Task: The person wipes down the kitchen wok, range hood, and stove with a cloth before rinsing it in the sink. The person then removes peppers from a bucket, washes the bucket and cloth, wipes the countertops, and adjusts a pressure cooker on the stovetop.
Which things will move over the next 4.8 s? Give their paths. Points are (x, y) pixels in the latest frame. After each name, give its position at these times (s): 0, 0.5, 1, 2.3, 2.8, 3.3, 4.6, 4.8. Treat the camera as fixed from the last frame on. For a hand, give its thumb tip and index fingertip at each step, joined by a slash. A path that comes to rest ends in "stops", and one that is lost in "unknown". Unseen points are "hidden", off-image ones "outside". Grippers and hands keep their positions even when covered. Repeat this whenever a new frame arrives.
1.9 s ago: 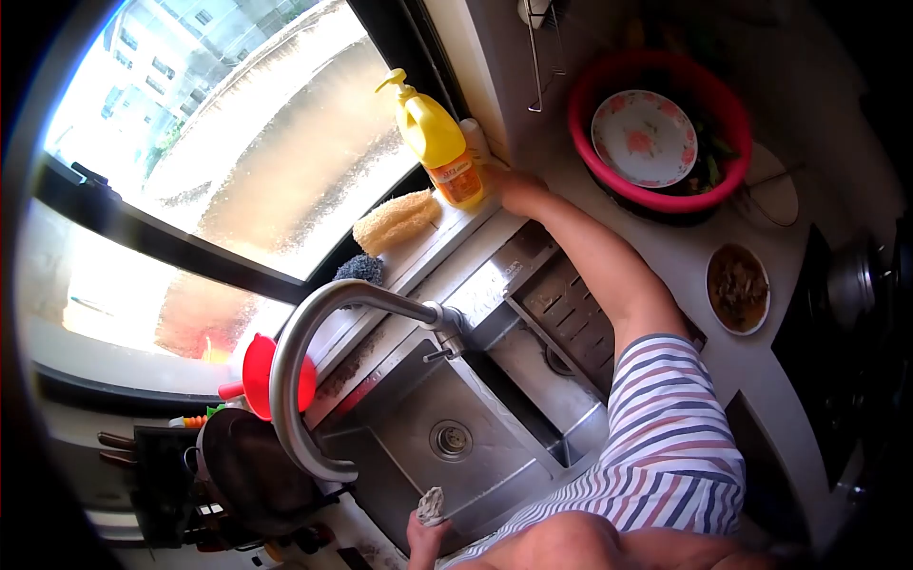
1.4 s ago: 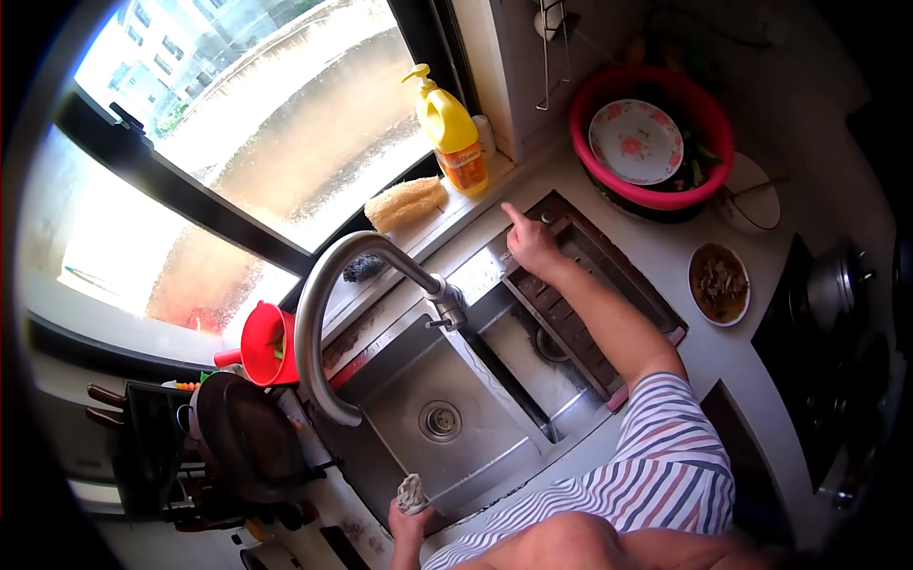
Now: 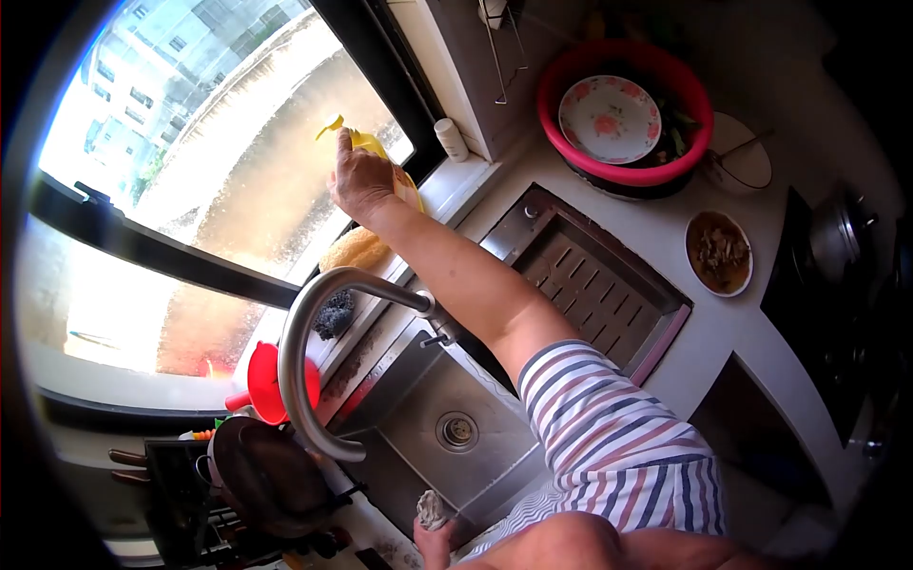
yellow dish soap pump bottle: (377, 165) (381, 186) (381, 186) (381, 186) (381, 186) (381, 186) (413, 157) (412, 156)
small white bottle: (451, 140) (433, 139) (414, 138) (448, 149) stops
right hand: (336, 174)/(349, 130) (439, 137)/(421, 121) (415, 120)/(393, 103) (418, 127)/(395, 123) (418, 128)/(393, 134) (405, 130)/(388, 123) (402, 151)/(377, 128) (406, 152)/(384, 120)

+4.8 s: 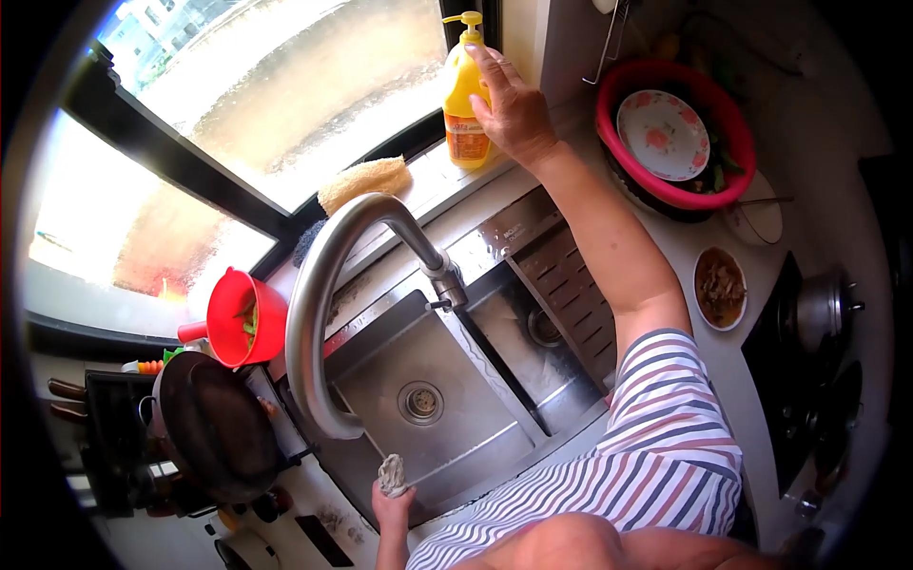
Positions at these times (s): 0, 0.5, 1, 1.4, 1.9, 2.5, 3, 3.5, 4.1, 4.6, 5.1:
off-white dishcloth: (392, 475) (396, 482) (388, 506) (383, 528) (385, 528) (384, 533) (382, 530) (382, 522) (381, 517) (392, 508) (390, 503)
metal faucet lever: (439, 304) (438, 306) (450, 303) (461, 293) (463, 329) (463, 329) (463, 329) (463, 329) (463, 329) (435, 297) (446, 300)
left hand: (414, 489)/(394, 480) (419, 497)/(398, 488) (413, 517)/(394, 508) (409, 538)/(388, 529) (410, 538)/(390, 529) (411, 544)/(391, 534) (408, 542)/(386, 531) (407, 534)/(387, 524) (404, 531)/(386, 519) (414, 523)/(393, 505) (414, 520)/(392, 504)
right hand: (477, 94)/(474, 51) (430, 311)/(452, 251) (461, 355)/(463, 348) (475, 287)/(472, 267) (399, 407)/(403, 405) (369, 398)/(387, 402) (379, 389)/(381, 402) (364, 404)/(376, 408) (437, 383)/(440, 379) (432, 313)/(434, 297) (379, 497)/(375, 483)

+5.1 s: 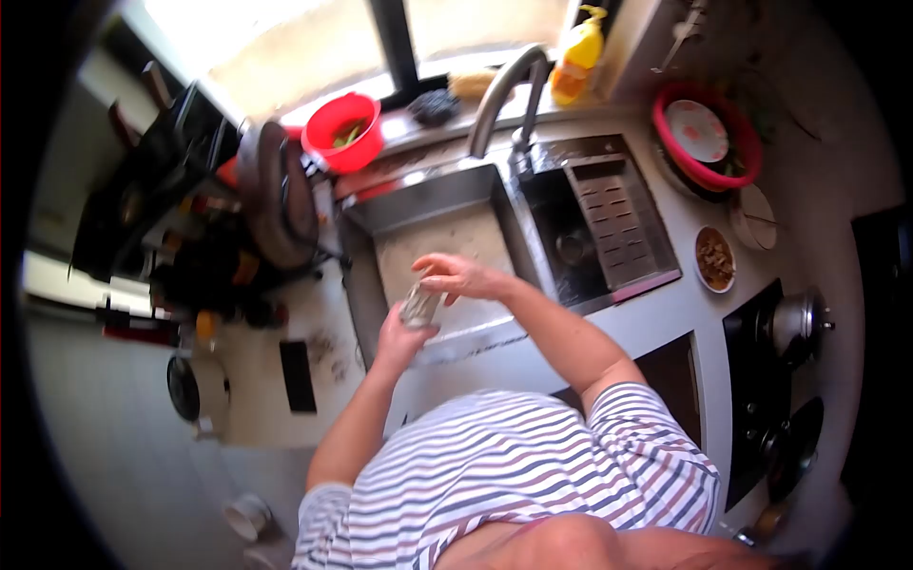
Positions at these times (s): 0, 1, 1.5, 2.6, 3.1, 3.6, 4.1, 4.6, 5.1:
off-white dishcloth: (419, 305) (481, 300) (459, 312) (516, 394) (530, 256) (512, 334) (517, 389) (543, 388) (573, 374)
left hand: (436, 328)/(419, 310) (359, 294)/(366, 295) (450, 329)/(456, 293) (452, 378)/(449, 336) (452, 270)/(460, 260) (444, 317)/(445, 306) (507, 416)/(521, 378) (609, 409)/(613, 377) (612, 334)/(608, 329)
right hand: (424, 280)/(418, 277) (523, 304)/(526, 280) (463, 315)/(468, 295) (562, 327)/(550, 334) (623, 342)/(610, 331) (595, 302)/(585, 295) (382, 402)/(388, 374) (675, 211)/(650, 209) (589, 265)/(594, 261)

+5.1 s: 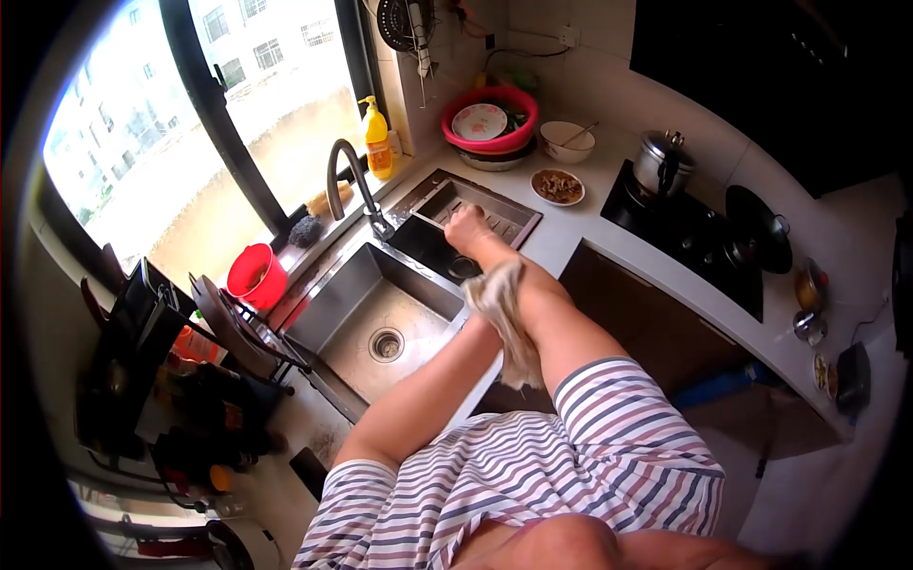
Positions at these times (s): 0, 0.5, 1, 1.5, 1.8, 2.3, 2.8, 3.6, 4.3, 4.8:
off-white dishcloth: (502, 313) (440, 258) (413, 352) (392, 320) (460, 273) (487, 262) (495, 279) (496, 294) hidden hidden
white plate with pink flowers: (479, 123) (479, 123) (479, 123) (479, 123) (479, 123) (479, 123) (478, 122) (539, 238) (545, 234) (545, 234)
left hand: (499, 265)/(496, 265) (468, 245)/(468, 233) (400, 184)/(395, 184) (463, 290)/(458, 276) (445, 278)/(465, 278) (498, 274)/(498, 276) (516, 291)/(509, 290) (505, 315)/(497, 312) (594, 195)/(589, 199) (663, 184)/(667, 192)
right hand: (450, 238)/(452, 236) (415, 263)/(412, 229) (365, 350)/(366, 323) (390, 349)/(373, 320) (439, 259)/(429, 265) (509, 136)/(508, 142) (499, 121)/(497, 124) (565, 241)/(562, 242) (665, 164)/(678, 164) (663, 174)/(674, 178)

